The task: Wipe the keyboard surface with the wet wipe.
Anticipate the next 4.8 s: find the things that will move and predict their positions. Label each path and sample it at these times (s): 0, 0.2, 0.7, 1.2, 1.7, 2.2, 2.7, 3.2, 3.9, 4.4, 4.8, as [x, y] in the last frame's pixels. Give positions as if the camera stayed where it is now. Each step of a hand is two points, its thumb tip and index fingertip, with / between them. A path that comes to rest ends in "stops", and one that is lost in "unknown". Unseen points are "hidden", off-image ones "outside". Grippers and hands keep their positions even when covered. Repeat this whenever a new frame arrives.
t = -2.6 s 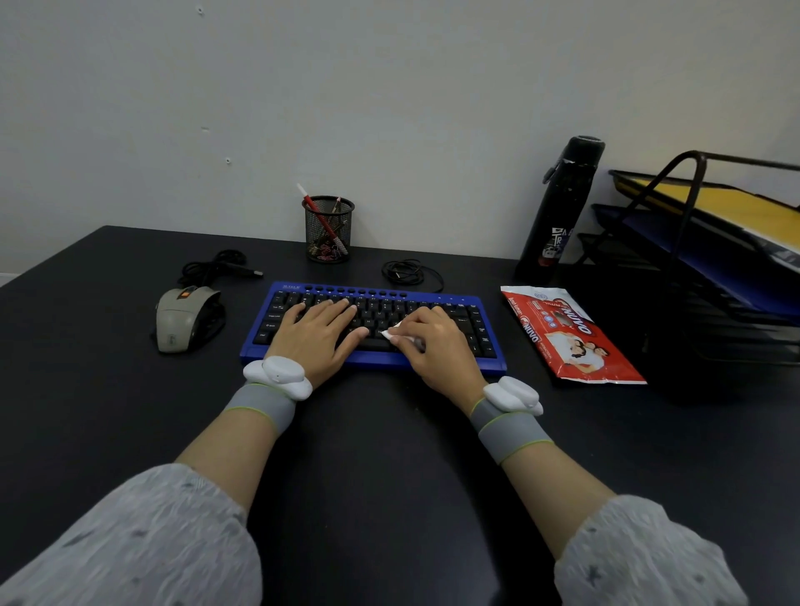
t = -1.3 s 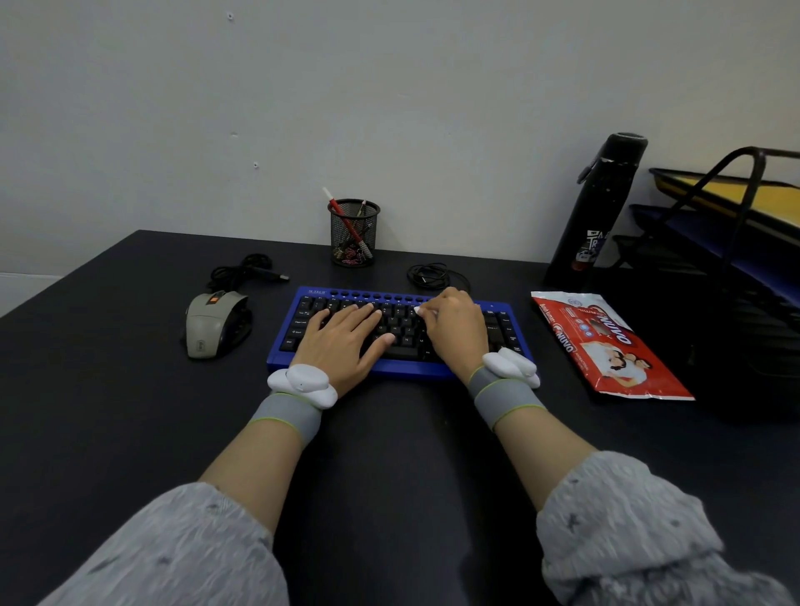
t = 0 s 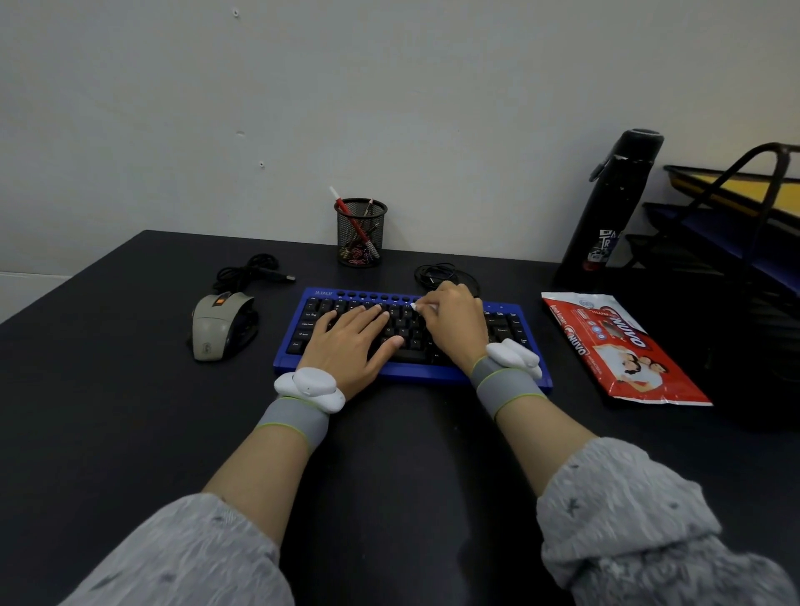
folded white wet wipe: [416, 306] [432, 292] [453, 301] [436, 296] [438, 302] [423, 301] [421, 293] [421, 295] [414, 298] [405, 299] [401, 297]
right hand: [420, 300]/[418, 302] [443, 285]/[435, 287] [462, 291]/[460, 295] [439, 289]/[436, 292] [441, 296]/[436, 301] [426, 298]/[423, 300] [426, 287]/[424, 289] [425, 288]/[422, 293] [416, 294]/[412, 299] [408, 293]/[402, 297] [409, 286]/[403, 289]

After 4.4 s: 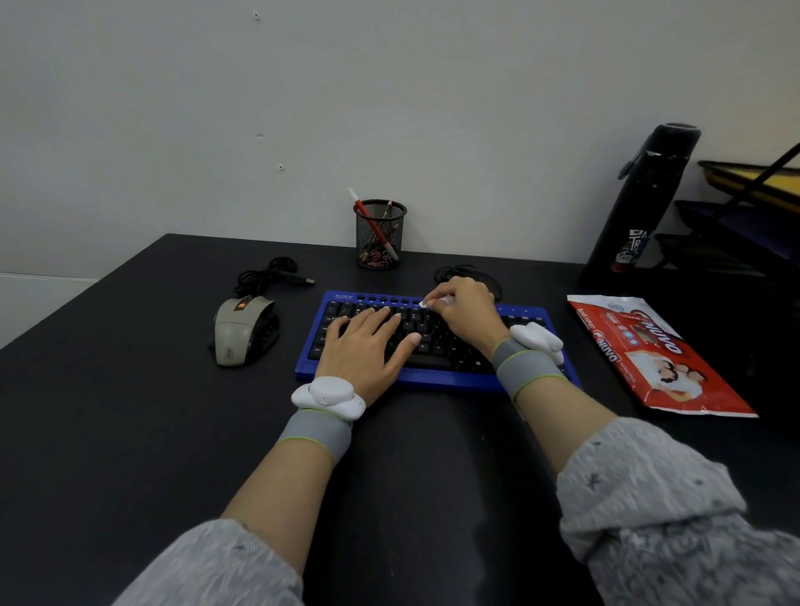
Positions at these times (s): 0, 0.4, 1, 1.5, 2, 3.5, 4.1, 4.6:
folded white wet wipe: [425, 304] [421, 301] [422, 298] [438, 294] [433, 315] [397, 314] [386, 331] [391, 343]
left hand: [411, 335]/[397, 309] [411, 335]/[397, 309] [413, 335]/[398, 308] [403, 330]/[392, 307] [351, 343]/[340, 305] [358, 351]/[334, 302] [358, 355]/[345, 307] [362, 359]/[354, 308]
right hand: [428, 297]/[422, 302] [429, 290]/[423, 293] [427, 292]/[421, 298] [445, 288]/[436, 292] [438, 313]/[434, 308] [404, 318]/[396, 302] [399, 333]/[380, 319] [406, 345]/[387, 329]

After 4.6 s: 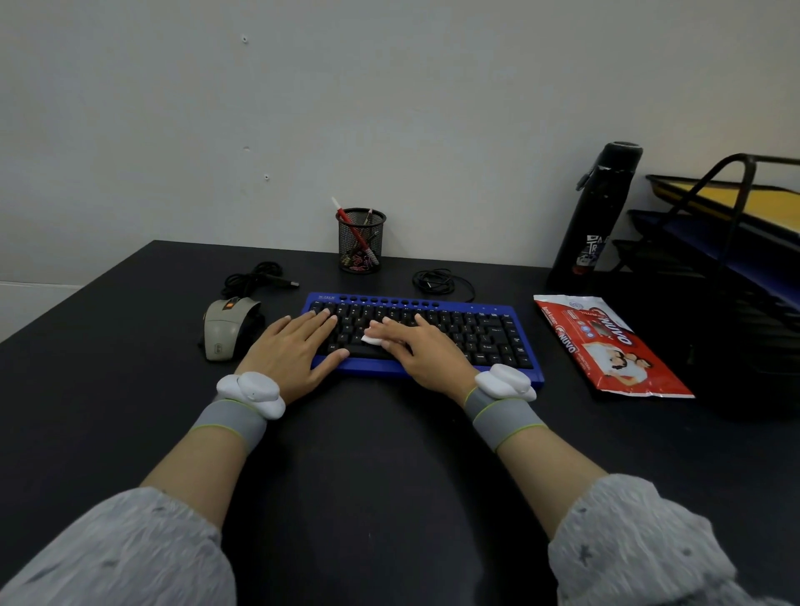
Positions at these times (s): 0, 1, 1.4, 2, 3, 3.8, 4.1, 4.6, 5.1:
folded white wet wipe: [371, 339] [391, 335] [393, 326] [378, 337] [372, 307] [355, 314] [355, 319] [344, 327] [343, 333]
left hand: [344, 351]/[336, 307] [341, 352]/[332, 310] [341, 353]/[332, 310] [343, 350]/[333, 308] [336, 343]/[314, 300] stops
right hand: [385, 339]/[367, 326] [406, 333]/[388, 323] [406, 324]/[391, 313] [388, 334]/[371, 325] [383, 307]/[374, 295] [366, 310]/[351, 303] [368, 314]/[352, 305] [354, 323]/[337, 317] [354, 331]/[336, 330]

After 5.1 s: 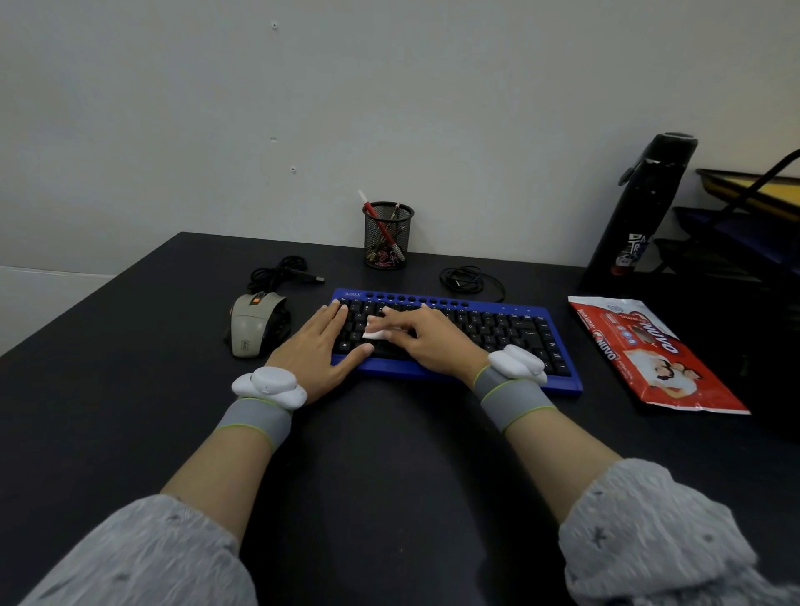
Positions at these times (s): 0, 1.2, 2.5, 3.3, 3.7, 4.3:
folded white wet wipe: [374, 332] [394, 337] [394, 301] [391, 295] [388, 291] [363, 294]
right hand: [385, 331]/[366, 329] [407, 334]/[388, 334] [404, 293]/[393, 290] [397, 288]/[392, 288] [397, 285]/[393, 284] [369, 289]/[361, 289]

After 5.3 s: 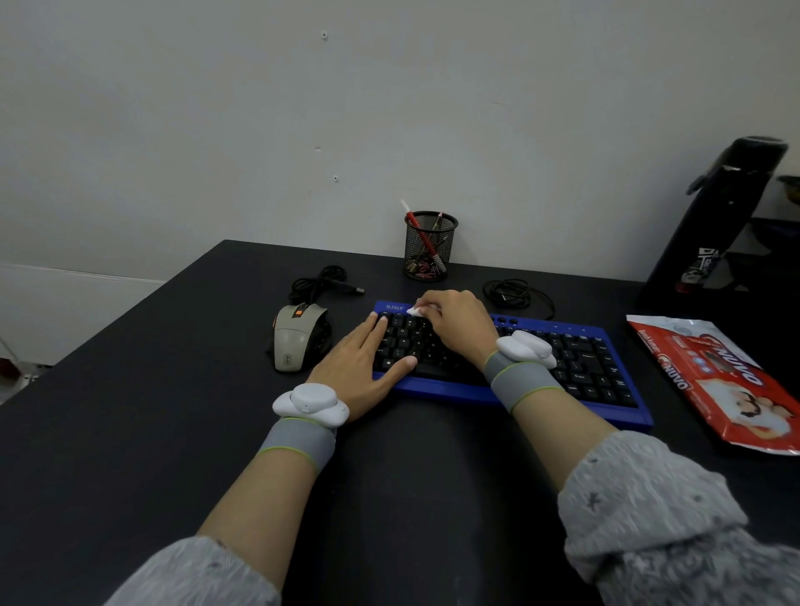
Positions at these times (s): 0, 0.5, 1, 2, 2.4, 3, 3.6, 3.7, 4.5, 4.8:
folded white wet wipe: [415, 311] [403, 309] [388, 307] [380, 307] [394, 307] [397, 318] [388, 315] [383, 315] [387, 324] [378, 334]
left hand: [410, 356]/[384, 308] [403, 350]/[375, 309] [404, 350]/[376, 309] [405, 350]/[376, 308] [405, 349]/[377, 308] [405, 353]/[367, 315] [397, 378]/[367, 322] [398, 379]/[368, 322] [403, 386]/[367, 323] [403, 386]/[367, 323]
right hand: [424, 304]/[415, 306] [410, 302]/[402, 303] [393, 304]/[384, 303] [387, 303]/[377, 304] [404, 298]/[392, 302] [406, 311]/[395, 310] [391, 311]/[384, 308] [388, 311]/[380, 309] [394, 320]/[383, 318] [385, 332]/[373, 327]

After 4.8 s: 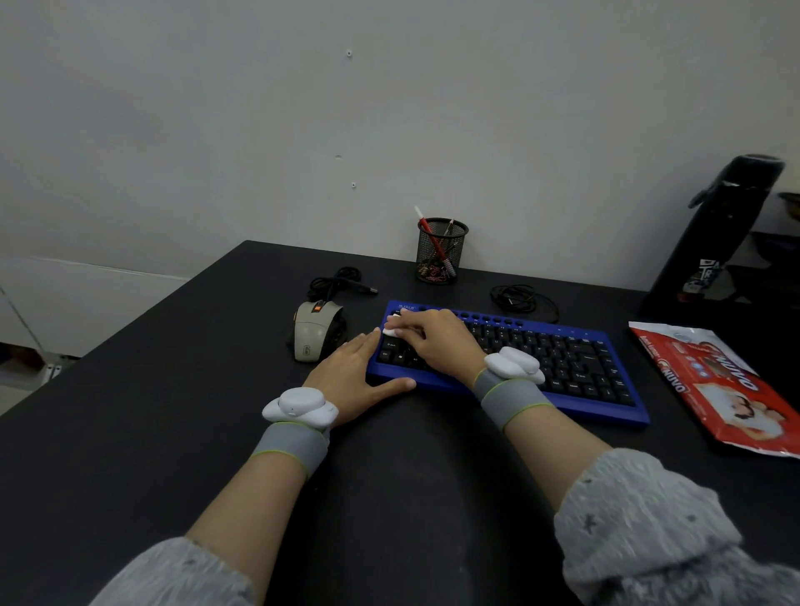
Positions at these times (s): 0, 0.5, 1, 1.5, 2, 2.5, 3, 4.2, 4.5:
folded white wet wipe: [391, 331] [393, 331] [394, 333] [407, 338] [394, 344] [393, 347] [393, 354] [439, 359] [421, 351]
right hand: [398, 329]/[387, 324] [400, 329]/[388, 327] [400, 333]/[389, 327] [416, 335]/[402, 330] [401, 346]/[387, 338] [400, 350]/[386, 343] [403, 358]/[389, 350] [447, 365]/[431, 355] [426, 356]/[413, 345]

